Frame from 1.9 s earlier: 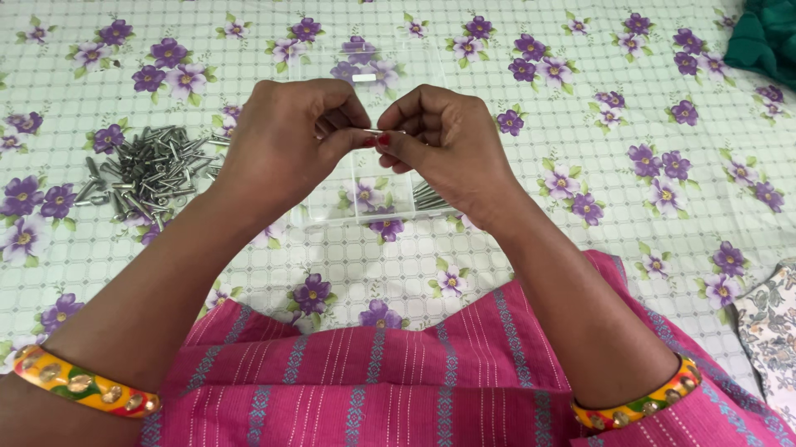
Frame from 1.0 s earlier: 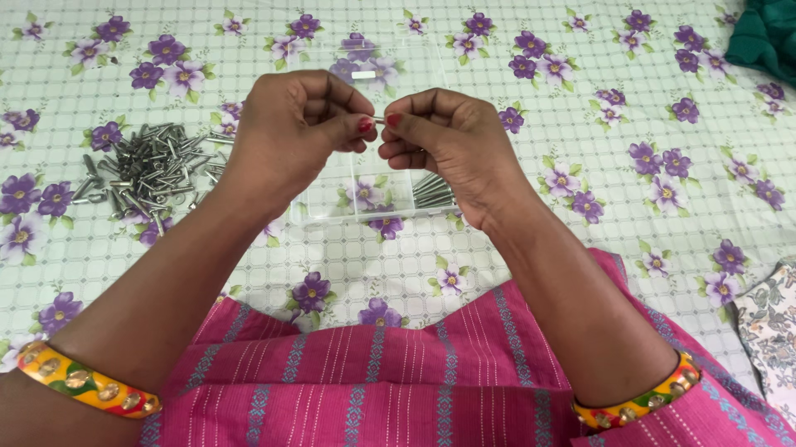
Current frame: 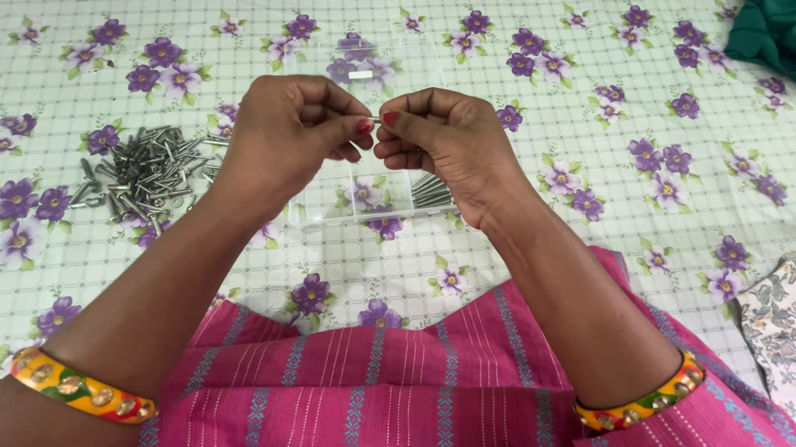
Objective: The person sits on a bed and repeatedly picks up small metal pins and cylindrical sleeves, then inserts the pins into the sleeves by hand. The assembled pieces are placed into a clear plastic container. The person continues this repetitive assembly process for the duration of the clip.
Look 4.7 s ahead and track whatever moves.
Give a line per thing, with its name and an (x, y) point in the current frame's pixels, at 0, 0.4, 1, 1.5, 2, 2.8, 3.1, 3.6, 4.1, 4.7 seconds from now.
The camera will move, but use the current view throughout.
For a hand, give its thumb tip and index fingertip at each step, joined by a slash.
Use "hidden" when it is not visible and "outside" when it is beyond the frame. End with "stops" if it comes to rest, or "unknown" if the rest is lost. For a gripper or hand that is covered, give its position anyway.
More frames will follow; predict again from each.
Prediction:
left hand: (366, 116)/(368, 119) (368, 119)/(369, 112) (366, 114)/(366, 124) (370, 121)/(372, 122) (367, 121)/(365, 112) (366, 109)/(366, 118) (370, 118)/(369, 115) (369, 113)/(363, 128) (362, 100)/(359, 143) (361, 110)/(362, 120)

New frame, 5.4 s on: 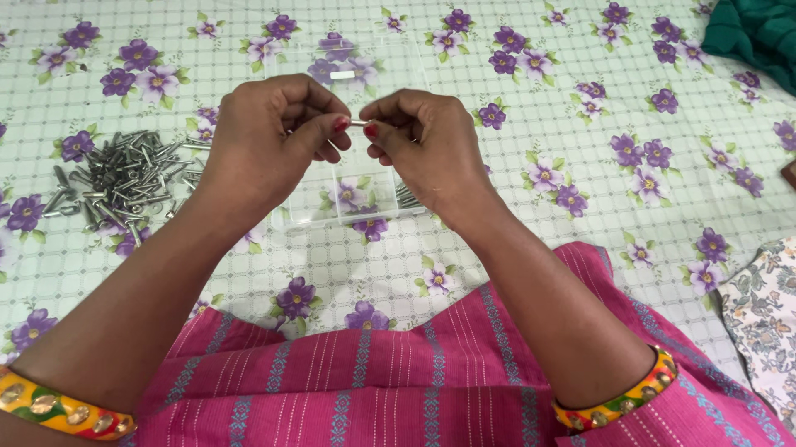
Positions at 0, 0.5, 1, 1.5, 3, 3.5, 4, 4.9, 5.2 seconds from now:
metal pin with sleeve: (357, 122) (357, 117) (350, 109) (357, 110) (344, 112) (353, 123) (369, 191) (363, 210) hidden
left hand: (338, 116)/(343, 119) (341, 120)/(343, 119) (340, 116)/(342, 103) (342, 105)/(341, 116) (333, 101)/(336, 130) (341, 123)/(342, 134) (355, 190)/(351, 189) (72, 111)/(34, 105) (79, 151)/(41, 138)
right hand: (366, 126)/(362, 115) (372, 123)/(364, 120) (371, 108)/(365, 107) (366, 106)/(367, 104) (362, 109)/(354, 113) (360, 122)/(354, 117) (373, 144)/(379, 128) (358, 231)/(374, 214) (363, 233)/(360, 205)

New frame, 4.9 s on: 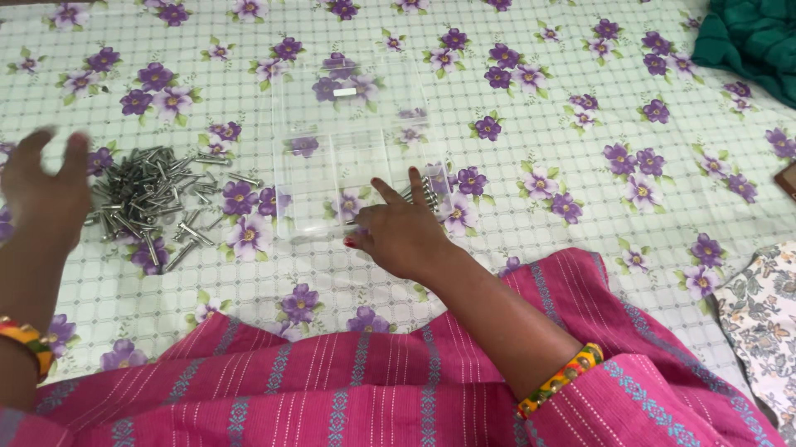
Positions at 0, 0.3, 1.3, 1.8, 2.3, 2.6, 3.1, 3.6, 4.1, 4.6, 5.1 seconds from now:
metal pin with sleeve: hidden hidden hidden hidden (214, 146) (319, 161) (337, 160) (340, 161) (375, 210) (356, 218) (354, 218)
metal pin with sleeve: hidden hidden hidden hidden hidden (304, 169) (311, 163) (316, 162) (320, 162) (325, 169) (326, 171)
left hand: (82, 138)/(48, 133) (88, 173)/(54, 162) (183, 184)/(113, 175) (199, 228)/(180, 194) (251, 152)/(242, 116) (339, 165)/(319, 79) (330, 161)/(330, 156) (330, 162)/(329, 159) (306, 173)/(313, 170) (312, 180)/(316, 178) (314, 182)/(319, 177)
right hand: (349, 244)/(365, 227) (354, 246)/(351, 219) (365, 223)/(340, 209) (358, 227)/(336, 202) (334, 186)/(317, 144) (336, 154)/(327, 148) (345, 164)/(337, 154) (345, 162)/(343, 152) (387, 221)/(371, 216) (375, 230)/(362, 202) (372, 246)/(371, 213)

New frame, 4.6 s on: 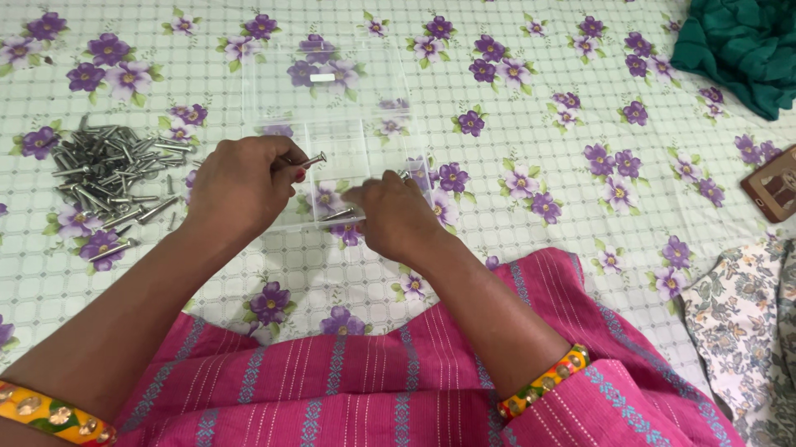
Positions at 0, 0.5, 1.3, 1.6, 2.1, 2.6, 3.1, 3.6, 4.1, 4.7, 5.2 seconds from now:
metal pin with sleeve: (310, 161) (311, 164) (311, 164) (312, 166) (320, 171) (324, 149) (300, 148) (313, 146) (320, 147) (312, 155) (315, 144)
left hand: (295, 173)/(300, 171) (297, 175)/(303, 170) (297, 175)/(301, 171) (297, 178)/(302, 175) (317, 174)/(319, 169) (315, 155)/(318, 146) (310, 145)/(311, 139) (318, 150)/(314, 137) (316, 155)/(311, 141) (321, 163)/(311, 154) (315, 149)/(308, 145)
right hand: (360, 227)/(347, 198) (356, 244)/(356, 210) (348, 254)/(354, 211) (349, 255)/(357, 208) (340, 175)/(332, 166) (338, 153)/(334, 142) (328, 151)/(328, 148) (329, 144)/(327, 142) (329, 151)/(329, 139) (334, 152)/(332, 157) (334, 147)/(326, 134)

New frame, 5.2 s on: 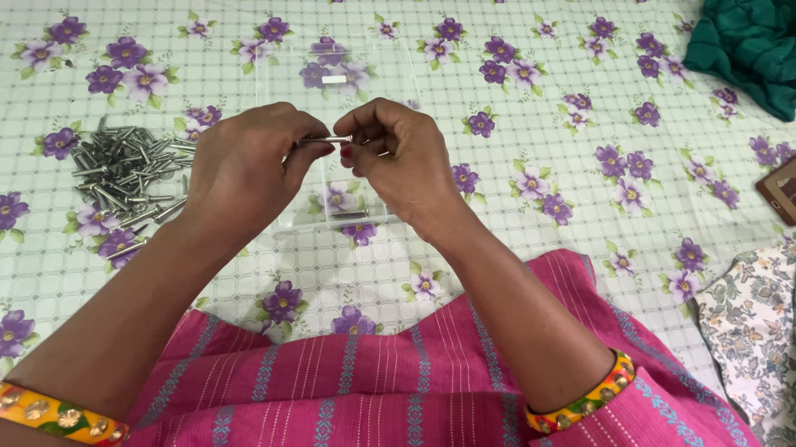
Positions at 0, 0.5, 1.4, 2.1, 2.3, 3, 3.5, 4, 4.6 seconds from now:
left hand: (328, 145)/(320, 140) (321, 142)/(314, 139) (317, 145)/(317, 135) (317, 141)/(322, 129) (318, 144)/(323, 130) (318, 137)/(322, 117) (321, 139)/(325, 126) (319, 135)/(321, 119) (318, 137)/(318, 121)
right hand: (347, 143)/(338, 130) (341, 144)/(339, 143) (344, 140)/(337, 137) (352, 130)/(341, 131) (347, 137)/(341, 132) (341, 136)/(340, 133) (342, 140)/(342, 129) (354, 126)/(342, 135) (340, 136)/(343, 115)

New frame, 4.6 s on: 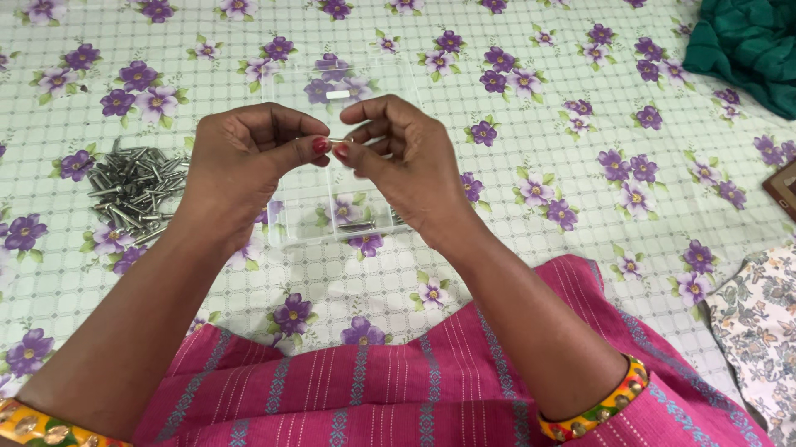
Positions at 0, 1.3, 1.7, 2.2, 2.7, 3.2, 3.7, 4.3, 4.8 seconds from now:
metal pin with sleeve: (332, 140) (337, 154) (336, 156) (336, 163) (336, 168) (330, 167) (337, 167) (335, 166) (330, 172)
left hand: (322, 149)/(321, 133) (320, 156)/(324, 142) (327, 164)/(328, 149) (331, 166)/(334, 163) (327, 168)/(330, 165) (327, 170)/(326, 167) (326, 172)/(327, 169) (328, 168)/(330, 167) (331, 177)/(329, 174)
right hand: (343, 147)/(346, 127) (351, 156)/(346, 154) (351, 161)/(350, 155) (353, 160)/(351, 141) (356, 165)/(349, 170) (351, 170)/(350, 166) (354, 174)/(356, 163) (348, 170)/(350, 168) (350, 177)/(351, 171)

